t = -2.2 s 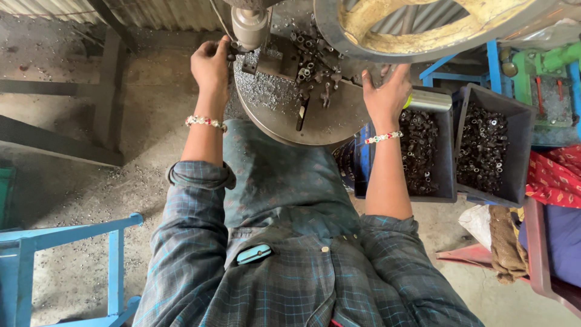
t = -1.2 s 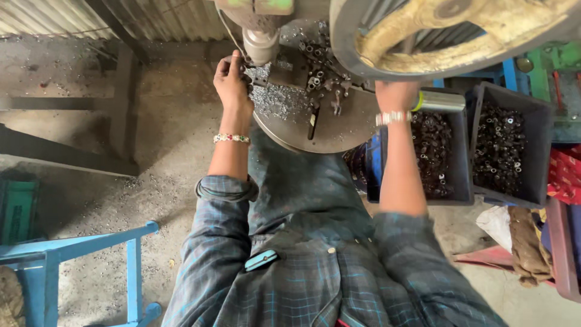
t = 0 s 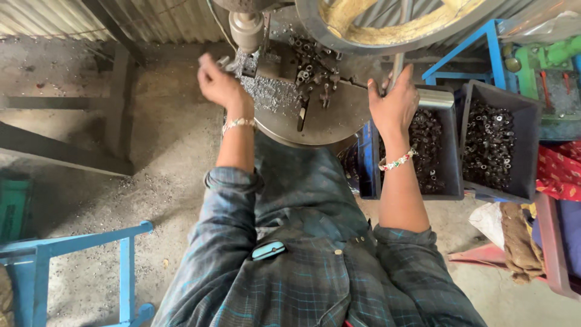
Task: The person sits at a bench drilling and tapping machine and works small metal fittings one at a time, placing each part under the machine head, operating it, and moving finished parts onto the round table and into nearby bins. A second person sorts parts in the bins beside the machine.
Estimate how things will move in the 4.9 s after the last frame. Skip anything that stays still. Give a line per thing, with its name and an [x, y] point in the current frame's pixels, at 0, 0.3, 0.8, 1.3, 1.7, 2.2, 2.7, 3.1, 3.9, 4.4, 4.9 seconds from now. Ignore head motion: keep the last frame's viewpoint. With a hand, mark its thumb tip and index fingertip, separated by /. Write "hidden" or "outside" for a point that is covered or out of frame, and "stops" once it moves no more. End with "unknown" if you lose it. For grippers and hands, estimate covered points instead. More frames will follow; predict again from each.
steel feed lever: [400, 47] [399, 58] [396, 56] [399, 55] [406, 46] [407, 42] [481, 103] [500, 92] [402, 25] stops
handful of small metal fittings: [223, 67] [178, 66] [298, 95] [285, 105] [212, 62] [230, 63] [225, 62] [221, 59] [217, 62] [225, 60] [227, 60]
left hand: [199, 44]/[211, 46] [156, 46]/[173, 52] [305, 101]/[302, 100] [287, 110]/[281, 98] [220, 54]/[213, 50] [239, 48]/[238, 52] [234, 54]/[234, 56] [231, 56]/[230, 51] [217, 48]/[220, 56] [224, 44]/[227, 51] [233, 47]/[233, 52]
right hand: [371, 81]/[395, 75] [370, 80]/[394, 73] [369, 80]/[401, 63] [372, 78]/[396, 69] [374, 78]/[399, 70] [374, 79]/[399, 70] [355, 26]/outside [357, 30]/outside [363, 72]/[408, 49] [364, 72]/[395, 56] [366, 72]/[393, 61]

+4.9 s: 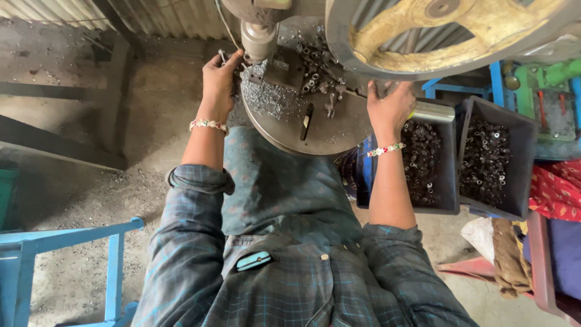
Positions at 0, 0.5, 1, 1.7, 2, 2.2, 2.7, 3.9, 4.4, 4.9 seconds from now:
steel feed lever: [410, 44] [458, 110] [416, 74] [415, 74] [405, 76] [396, 72] [381, 67] [400, 70] [406, 73] [408, 77]
handful of small metal fittings: [232, 64] [234, 65] [230, 66] [167, 53] [220, 137] [285, 168] [428, 180] hidden hidden hidden
handful of small metal fittings: hidden hidden hidden hidden hidden hidden hidden [312, 117] [226, 73] [239, 60]
left hand: [240, 51]/[239, 55] [244, 53]/[242, 59] [232, 46]/[232, 51] [142, 30]/[158, 38] [211, 116]/[216, 117] [285, 149]/[287, 150] [415, 159]/[416, 166] [314, 120]/[310, 106] [223, 66]/[221, 59] [237, 54]/[239, 48]
right hand: [370, 84]/[398, 75] [367, 17]/outside [381, 97]/[407, 91] [380, 104]/[403, 106] [372, 92]/[395, 86] [367, 91]/[389, 88] [358, 92]/[379, 82] [372, 86]/[393, 86] stops

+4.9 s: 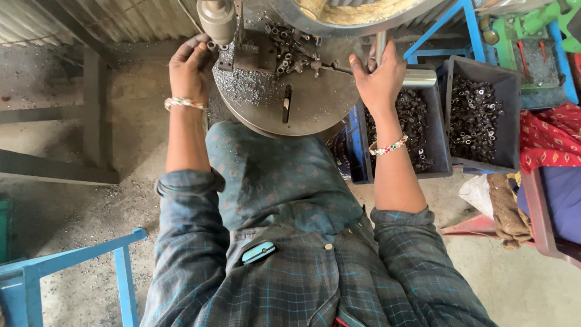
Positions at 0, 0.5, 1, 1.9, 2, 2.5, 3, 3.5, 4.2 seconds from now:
steel feed lever: [381, 41] [438, 78] [378, 16] [520, 51] [474, 82] [367, 14] [373, 40] [373, 36] [381, 10]
handful of small metal fittings: [207, 49] [204, 52] [174, 51] [212, 56] [212, 58] [185, 45] [288, 76] [277, 86] [202, 55]
left hand: [203, 43]/[204, 36] [207, 47]/[208, 42] [165, 41]/[169, 48] [209, 38]/[206, 50] [210, 40]/[209, 51] [157, 35]/[169, 49] [298, 78]/[299, 66] [279, 84]/[270, 74] [206, 51]/[206, 46]
right hand: [350, 56]/[372, 53] outside [342, 49]/[364, 28] [335, 33]/[356, 17] [334, 15]/outside [338, 28]/[367, 0] [346, 56]/[381, 34] [346, 57]/[382, 32] [348, 55]/[375, 33]

